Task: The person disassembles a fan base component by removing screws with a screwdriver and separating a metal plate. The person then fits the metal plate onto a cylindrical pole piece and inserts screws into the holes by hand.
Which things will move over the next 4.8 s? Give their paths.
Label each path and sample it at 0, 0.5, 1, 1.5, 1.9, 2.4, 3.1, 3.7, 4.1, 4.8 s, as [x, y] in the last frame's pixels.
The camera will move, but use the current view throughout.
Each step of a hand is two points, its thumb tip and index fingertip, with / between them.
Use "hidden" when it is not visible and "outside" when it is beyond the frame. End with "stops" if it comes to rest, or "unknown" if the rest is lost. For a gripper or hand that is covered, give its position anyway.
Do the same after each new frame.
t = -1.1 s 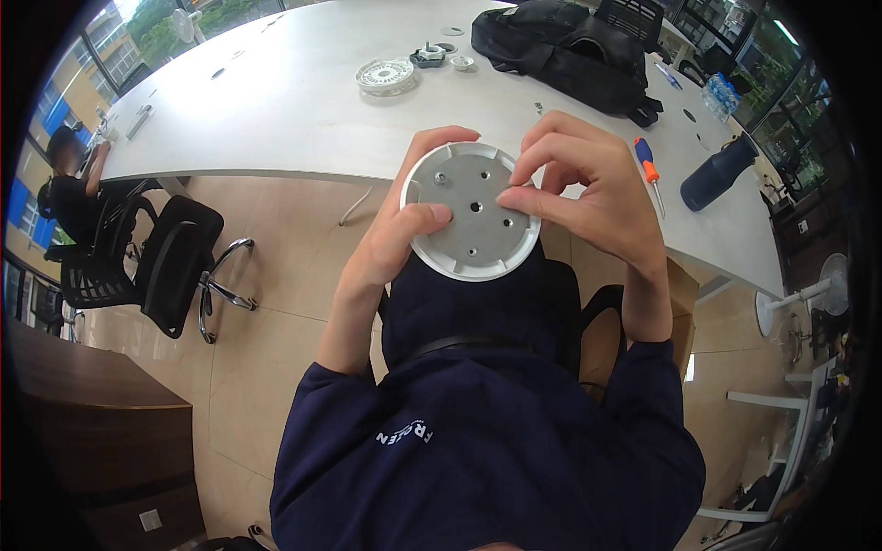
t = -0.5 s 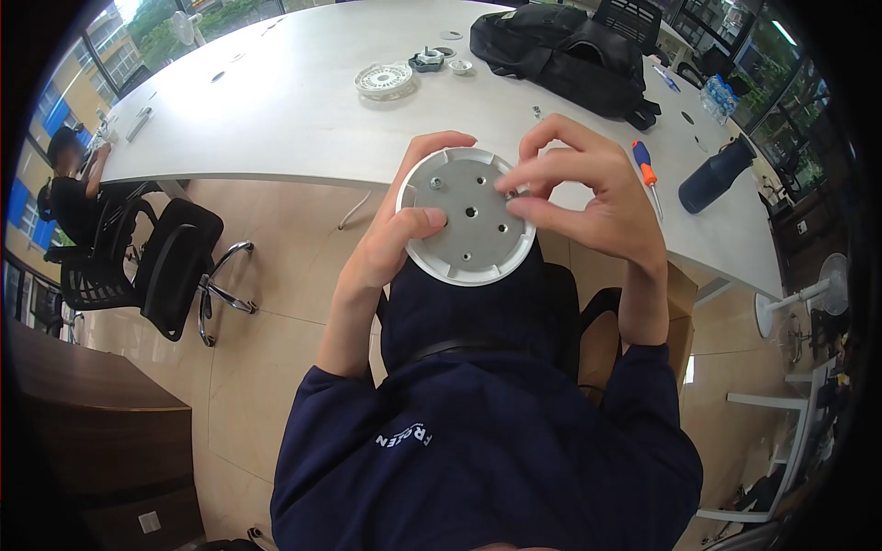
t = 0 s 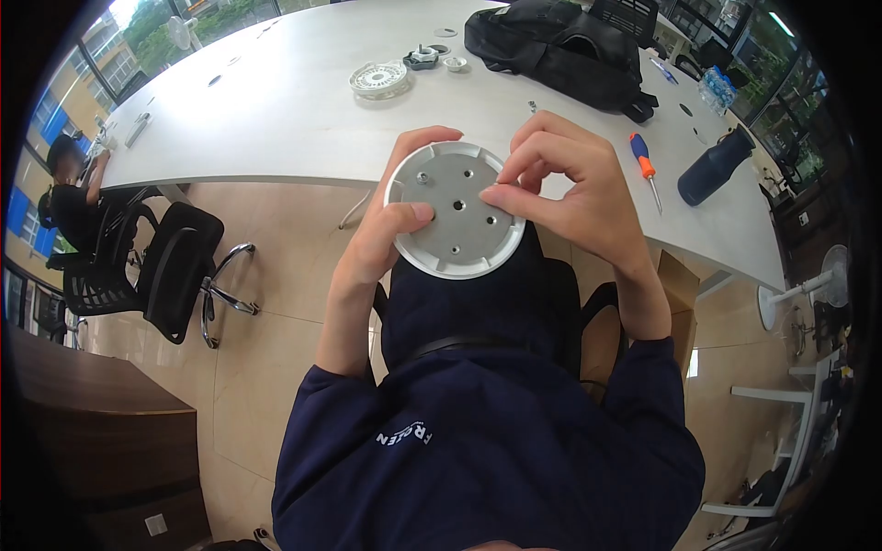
round white fan base piece with metal plate: [455, 209] [433, 191] [438, 198] [443, 198] [454, 199] [455, 208] stops
small silver screw: [498, 186] [472, 165] [479, 173] [483, 173] [494, 174] hidden hidden hidden hidden hidden
small silver screw: hidden [532, 104] [531, 105] [520, 127] [504, 159] [460, 248] [470, 239] [458, 262] [456, 258] [459, 252]
left hand: [420, 218]/[451, 135] [395, 196]/[424, 117] [400, 202]/[430, 122] [407, 202]/[434, 122] [420, 206]/[443, 128] [431, 231]/[452, 132] [436, 231]/[453, 130] [435, 232]/[458, 136] unknown
right hand: [497, 194]/[509, 179] [553, 98]/[548, 94] [535, 111]/[535, 107] [566, 87]/[562, 87] [538, 159]/[538, 137] [476, 254]/[467, 240] [494, 248]/[476, 237] [479, 262]/[471, 252] stops

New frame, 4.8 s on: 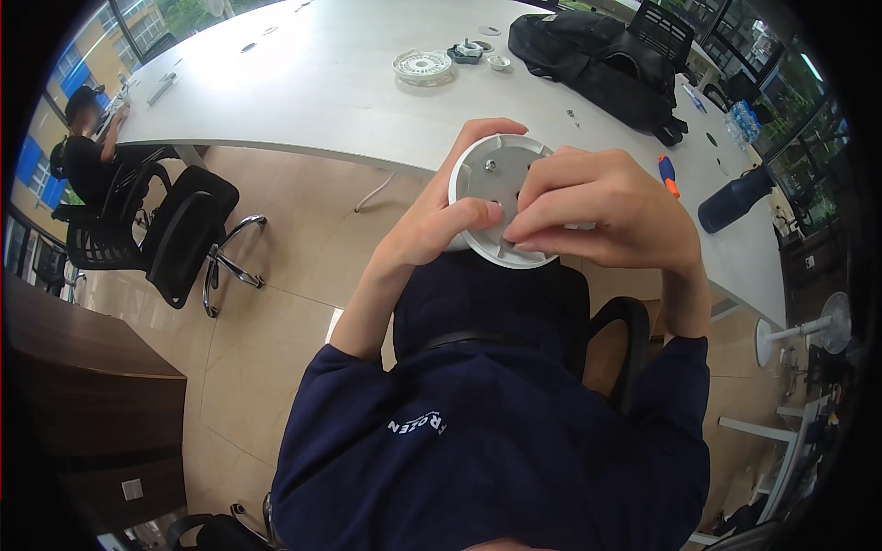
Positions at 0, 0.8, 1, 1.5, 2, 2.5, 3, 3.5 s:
round white fan base piece with metal plate: [514, 200] [515, 200] [517, 201] [517, 200] [513, 192] [496, 223] [502, 202] [493, 200]
blue and orange screwdriver: [670, 183] [670, 183] [670, 183] [670, 183] [670, 183] [671, 191] [683, 127] [614, 72]
small silver screw: hidden hidden hidden hidden hidden [549, 209] [549, 186] [540, 185]
small silver screw: [513, 244] [515, 242] [520, 235] [513, 242] [513, 228] [479, 270] [496, 242] [488, 239]
left hand: [493, 216]/[518, 125] [492, 215]/[516, 124] [494, 216]/[521, 128] [492, 213]/[520, 128] [485, 208]/[513, 126] [457, 170]/[506, 132] [467, 164]/[511, 126] [453, 159]/[503, 126]
right hand: [531, 258]/[526, 242] [534, 248]/[529, 231] [534, 247]/[535, 230] [528, 251]/[532, 232] [522, 246]/[537, 227] [662, 152]/[674, 151] [694, 100]/[689, 107] [690, 53]/outside

